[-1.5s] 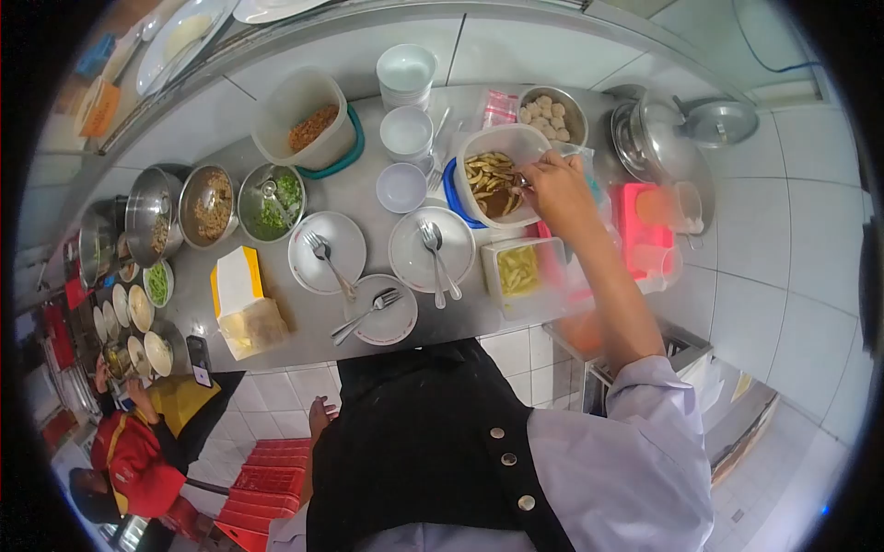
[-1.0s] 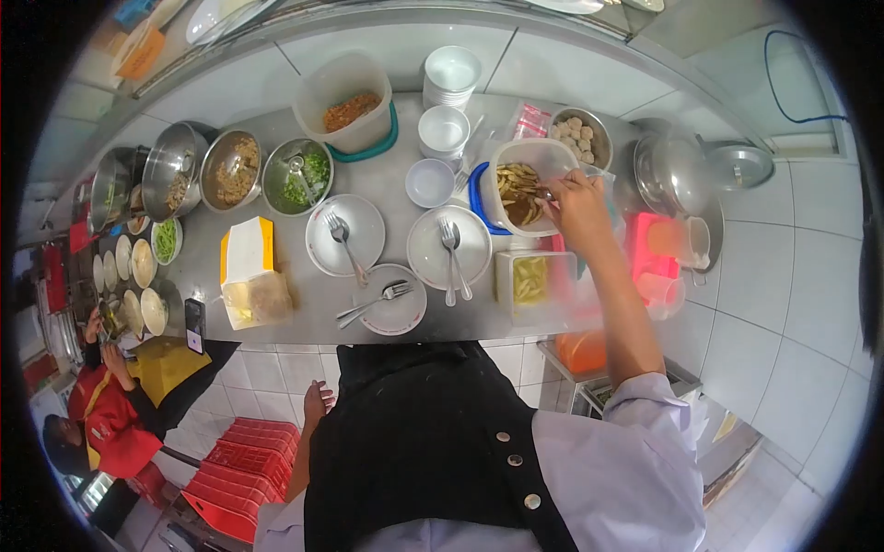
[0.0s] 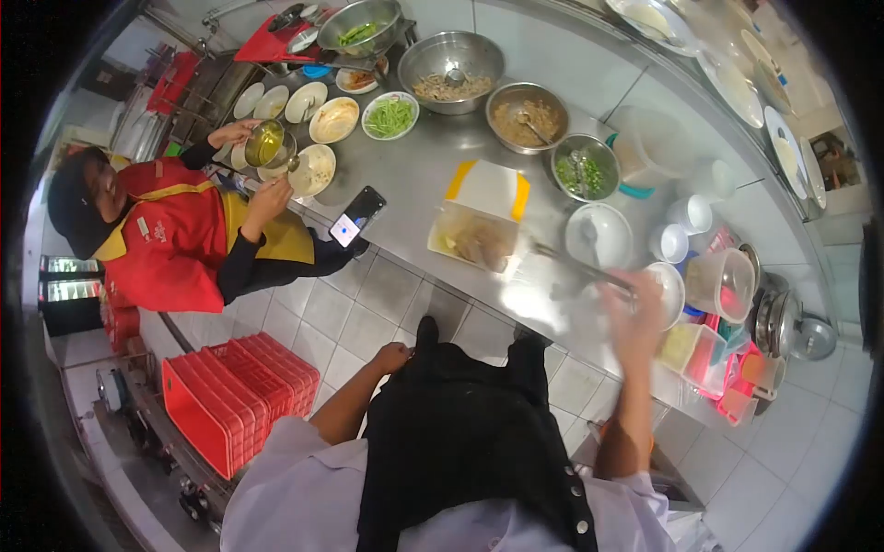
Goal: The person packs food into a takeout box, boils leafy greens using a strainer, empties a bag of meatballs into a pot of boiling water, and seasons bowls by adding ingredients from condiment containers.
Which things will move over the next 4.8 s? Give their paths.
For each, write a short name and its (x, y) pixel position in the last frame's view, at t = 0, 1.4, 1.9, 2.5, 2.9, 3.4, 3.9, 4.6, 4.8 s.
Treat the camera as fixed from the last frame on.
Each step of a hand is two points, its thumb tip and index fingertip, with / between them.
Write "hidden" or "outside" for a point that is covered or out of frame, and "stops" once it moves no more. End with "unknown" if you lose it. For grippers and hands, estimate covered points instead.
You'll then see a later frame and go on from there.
orange sauce packet: hidden hidden hidden hidden (349, 245) (352, 282) (446, 241) hidden hidden
red sauce packet: hidden hidden hidden hidden hidden (388, 316) (458, 246) hidden hidden
translucent tub of fried crackers: hidden hidden hidden hidden hidden hidden hidden (452, 251) (435, 270)
left hand: (411, 348)/(406, 354) (390, 259)/(382, 248) (363, 215)/(354, 210) (356, 212)/(350, 206) (344, 245)/(345, 244) (339, 273)/(341, 270) (414, 256)/(427, 253) (455, 251)/(458, 249) (434, 288)/(436, 287)
right hand: (603, 292)/(615, 275) (385, 367)/(385, 357) (411, 342)/(414, 339) (375, 238)/(374, 231) (375, 219)/(377, 218) (379, 309)/(379, 308) (436, 274)/(448, 253) (462, 369)/(462, 370) (461, 342)/(464, 340)

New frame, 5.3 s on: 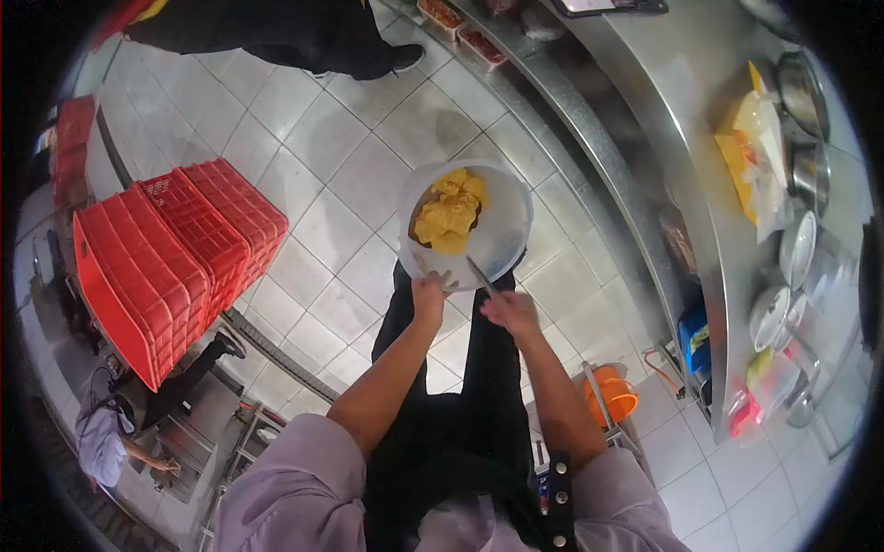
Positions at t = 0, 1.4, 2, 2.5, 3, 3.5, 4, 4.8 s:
yellow and white takeout box: (753, 155) (753, 155) (753, 155) (753, 155) (753, 155) (753, 155) (753, 155) (765, 167)
translucent tub of fried crackers: (466, 225) (585, 285) (570, 269) (539, 250) (544, 264) (521, 233) (547, 145) hidden
long metal tongs: (483, 280) (621, 266) (693, 315) (791, 247) (683, 330) (559, 209) hidden hidden
large fried wonton cracker: hidden (586, 234) (661, 263) (785, 190) (784, 183) (784, 183) (784, 183) hidden
left hand: (437, 272)/(435, 265) (531, 340)/(522, 316) (516, 327)/(508, 309) (494, 311)/(485, 288) (491, 322)/(481, 300) (478, 269)/(468, 258) (529, 156)/(515, 156) (787, 120)/(732, 140)
right hand: (491, 296)/(488, 300) (633, 281)/(634, 276) (715, 353)/(710, 334) (777, 285)/(799, 276) (686, 370)/(707, 357) (572, 289)/(612, 263) (734, 328)/(749, 309) (794, 213)/(786, 193)

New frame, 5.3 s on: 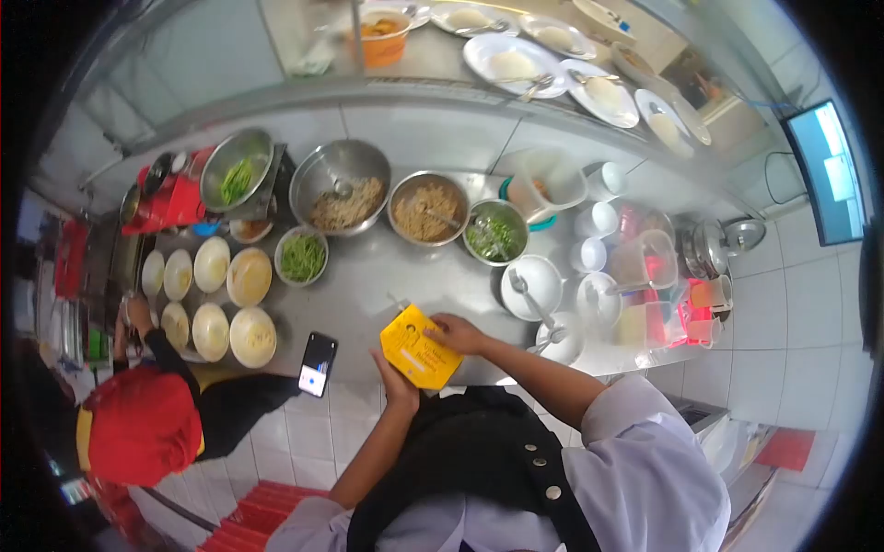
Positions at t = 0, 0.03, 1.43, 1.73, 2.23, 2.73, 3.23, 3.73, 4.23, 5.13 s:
yellow and white takeout box: (420, 349) (421, 347) (520, 283) (520, 273) (494, 211) (422, 92) (428, 59) (433, 50) (424, 50) (424, 50)
orange sauce packet: hidden hidden (484, 304) (488, 309) (456, 253) hidden hidden hidden hidden hidden
red sauce packet: hidden hidden (502, 305) (506, 311) (479, 251) hidden hidden hidden hidden hidden
large fried wonton cracker: hidden hidden (541, 293) (542, 295) (520, 225) hidden hidden hidden hidden hidden
left hand: (376, 349)/(404, 335) (376, 348)/(404, 335) (471, 261)/(507, 265) (476, 256)/(513, 261) (432, 200)/(467, 189) (375, 99)/(370, 92) (407, 60)/(384, 60) (411, 45)/(373, 59) (394, 61)/(381, 72) (450, 485)/(435, 493)
right hand: (427, 332)/(430, 321) (428, 332)/(431, 321) (598, 254)/(554, 258) (599, 314)/(586, 260) (580, 209)/(550, 191) (478, 16)/(443, 37) (580, 6)/(544, 5) (828, 142)/(833, 146) (792, 180)/(797, 175) (560, 425)/(578, 421)

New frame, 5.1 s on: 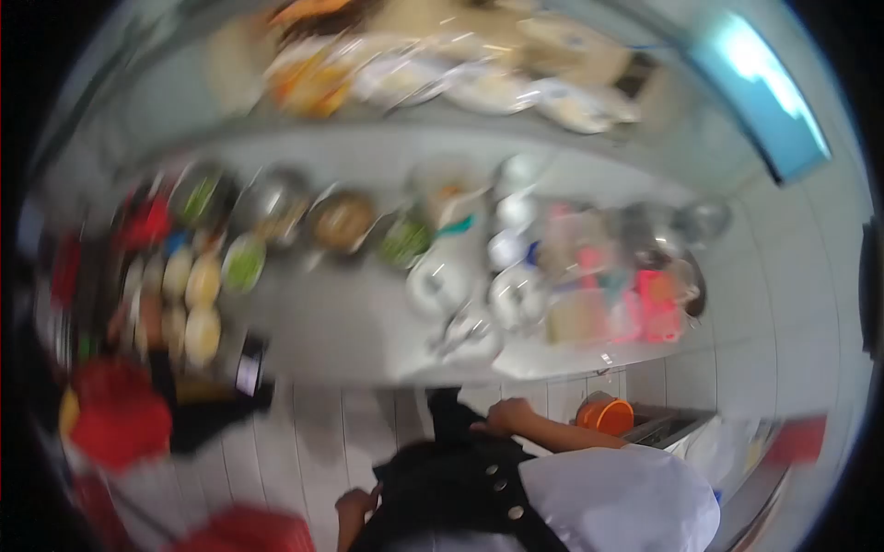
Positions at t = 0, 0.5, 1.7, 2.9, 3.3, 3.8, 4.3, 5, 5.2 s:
left hand: (375, 490)/(362, 498) outside (387, 451)/(380, 458) (185, 482)/(190, 482) (184, 512)/(187, 514) (107, 449)/(111, 451) (90, 448)/(94, 451) unknown
right hand: (474, 424)/(501, 423) (496, 508)/(496, 511) (474, 465)/(495, 464) (278, 486)/(285, 486) (171, 420)/(176, 422) (131, 407)/(136, 408) (57, 297)/(61, 292) unknown

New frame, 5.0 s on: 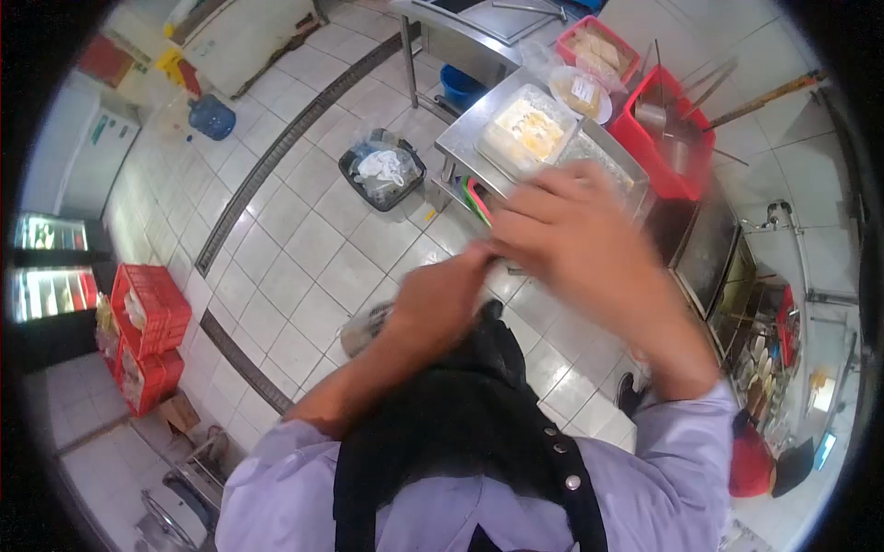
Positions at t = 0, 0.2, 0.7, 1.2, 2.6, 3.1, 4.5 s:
noodle strainer with wooden handle: (387, 320) (334, 295) (377, 246) (427, 257) (432, 175) (512, 197) (516, 204)
pink basket of leafy greens: (481, 201) (481, 201) (499, 245) (499, 256) stops
green plastic basket: (474, 208) (474, 208) (494, 249) (495, 263) stops
left hand: (482, 287)/(477, 256) (329, 232)/(330, 245) (415, 235)/(410, 226) (447, 246)/(439, 245) (438, 150)/(442, 170) (529, 182)/(523, 205) (531, 193)/(515, 209)
right hand: (516, 251)/(513, 237) (475, 236)/(490, 216) (488, 286)/(485, 276) (480, 255)/(498, 235) (477, 231)/(474, 219) (528, 225)/(534, 218) (496, 243)/(492, 235)

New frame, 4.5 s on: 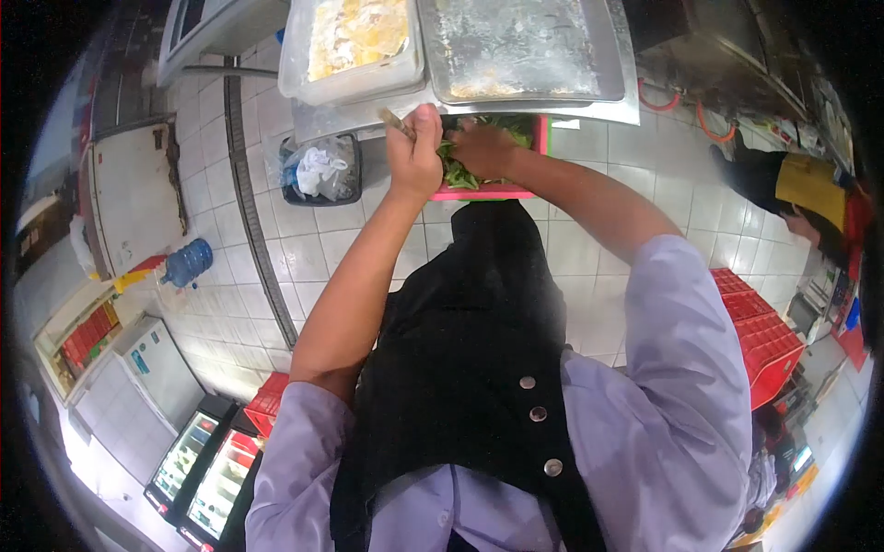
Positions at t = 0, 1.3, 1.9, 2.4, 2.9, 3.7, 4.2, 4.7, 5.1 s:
noodle strainer with wooden handle: (421, 141) (385, 189) (405, 222) (396, 141) (423, 123) (420, 119) (416, 118) (414, 116) (391, 143)
handful of leafy greens: (456, 163) (414, 155) (419, 169) (437, 162) (457, 161) (449, 153) (448, 152) (451, 146) hidden
left hand: (424, 106)/(430, 142) (366, 149)/(391, 172) (403, 177)/(414, 205) (398, 107)/(406, 146) (426, 81)/(428, 115) (424, 84)/(429, 122) (421, 81)/(427, 118) (412, 78)/(418, 116) (390, 113)/(401, 145)
right hand: (467, 159)/(457, 151) (488, 160)/(488, 125) (441, 107)/(438, 93) (487, 108)/(489, 90) (470, 162)/(464, 153) (458, 186)/(462, 161) (449, 175)/(455, 127) (455, 172)/(452, 139) (530, 192)/(545, 188)

